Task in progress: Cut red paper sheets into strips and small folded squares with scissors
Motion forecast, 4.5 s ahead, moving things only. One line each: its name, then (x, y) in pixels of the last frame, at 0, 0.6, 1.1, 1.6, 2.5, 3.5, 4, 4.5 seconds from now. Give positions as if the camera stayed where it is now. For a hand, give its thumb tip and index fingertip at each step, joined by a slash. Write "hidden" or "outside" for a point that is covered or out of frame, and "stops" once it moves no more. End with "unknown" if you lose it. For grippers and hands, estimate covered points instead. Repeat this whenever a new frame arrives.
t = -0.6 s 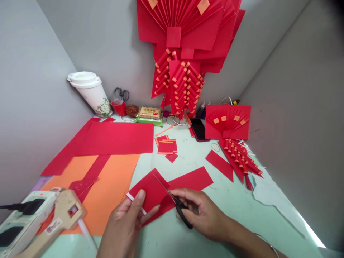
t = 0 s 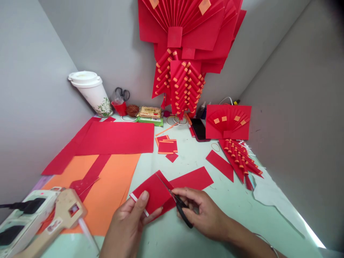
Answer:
black-handled scissors: (176, 201) (178, 199) (191, 164) (188, 157) stops
small red paper square with white edge: (151, 193) (152, 194) (130, 189) (122, 191) (139, 196) (146, 194) stops
long wide red paper strip: (178, 190) (178, 190) (178, 190) (166, 197) (196, 176) (189, 222) (182, 209) (186, 215)
left hand: (146, 184)/(149, 181) (154, 192)/(157, 190) (133, 183)/(133, 182) (123, 186)/(120, 183) (140, 191)/(137, 186) (172, 240)/(178, 210) unknown
right hand: (178, 214)/(168, 197) (179, 211)/(168, 194) (198, 173)/(193, 164) (186, 173)/(182, 171) (198, 168)/(197, 168) (187, 198)/(188, 205) (192, 234)/(190, 228) (192, 205)/(200, 220)

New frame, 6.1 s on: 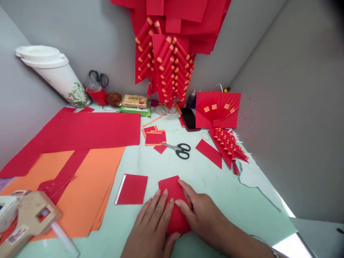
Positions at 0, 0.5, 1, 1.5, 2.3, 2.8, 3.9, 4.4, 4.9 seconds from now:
left hand: (173, 227)/(174, 203) (175, 228)/(173, 203) (174, 227)/(174, 203) (175, 229)/(173, 203) (176, 228)/(173, 202) (177, 229)/(173, 203) outside/(180, 232) unknown
right hand: (179, 200)/(178, 180) (179, 199)/(178, 177) (179, 200)/(178, 178) (178, 200)/(178, 177) (179, 185)/(176, 182) (178, 185)/(175, 184) (181, 193)/(176, 188) (181, 192)/(175, 184) (181, 192)/(175, 183)

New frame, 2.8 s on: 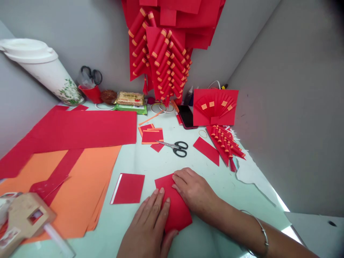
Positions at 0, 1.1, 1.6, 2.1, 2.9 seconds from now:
left hand: (174, 227)/(170, 201) (170, 256)/(177, 230) unknown
right hand: (175, 183)/(172, 183) (178, 192)/(173, 186) stops

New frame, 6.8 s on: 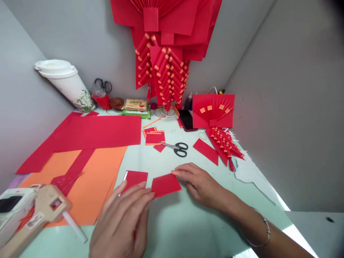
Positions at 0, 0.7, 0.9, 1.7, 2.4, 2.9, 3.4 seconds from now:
long wide red paper strip: (166, 185) (162, 184) (161, 183) (164, 197) (164, 201) (161, 201) (160, 197)
left hand: (144, 205)/(153, 196) (151, 189)/(155, 186) (161, 194)/(165, 195) (158, 200)/(157, 210) (159, 198)/(156, 211) (150, 200)/(152, 207) (147, 195)/(146, 208)
right hand: (187, 181)/(170, 174) (166, 176)/(169, 184) (166, 175)/(167, 182) (176, 166)/(175, 170) (175, 168)/(180, 176) (175, 170)/(183, 179) (177, 168)/(181, 176)

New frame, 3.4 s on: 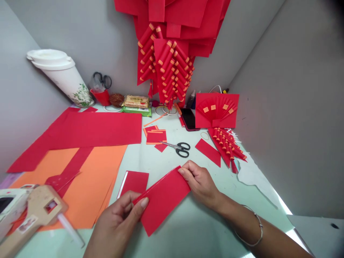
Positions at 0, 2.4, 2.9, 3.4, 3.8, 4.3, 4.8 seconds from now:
small red paper square with white edge: (134, 184) (148, 154) stops
long wide red paper strip: (162, 200) hidden (124, 194) (126, 190) (151, 206) (151, 194) (147, 193)
thin red paper offcut: hidden (133, 215) (133, 215) (143, 204) (204, 169) stops
right hand: (180, 170)/(184, 178) (152, 150)/(154, 146) (166, 171)/(162, 168) (153, 230)/(147, 215) (176, 179)/(170, 174) (175, 170)/(171, 165) (180, 153)/(181, 149)

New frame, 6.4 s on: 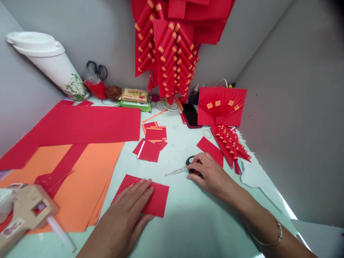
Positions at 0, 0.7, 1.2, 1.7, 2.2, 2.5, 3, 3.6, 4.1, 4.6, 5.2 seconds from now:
black-handled scissors: (185, 168) (185, 165) (186, 165) (186, 163) (184, 173) (184, 174) (183, 176) (180, 177) stops
long wide red paper strip: (142, 196) (142, 196) (142, 196) (142, 196) (142, 196) (142, 196) (144, 195) (143, 190) (143, 187) stops
left hand: (151, 214)/(154, 190) (153, 215)/(154, 190) (152, 215)/(154, 190) (152, 214)/(153, 190) (151, 215)/(155, 190) (151, 215)/(156, 190) (150, 215)/(156, 187) (154, 212)/(158, 183) (152, 205)/(157, 179) stops
right hand: (190, 175)/(188, 172) (191, 175)/(186, 168) (191, 173)/(188, 166) (193, 172)/(188, 166) (194, 178)/(186, 177) (194, 177)/(185, 178) (193, 178)/(184, 179) (189, 186)/(183, 177) (192, 180)/(181, 178) stops

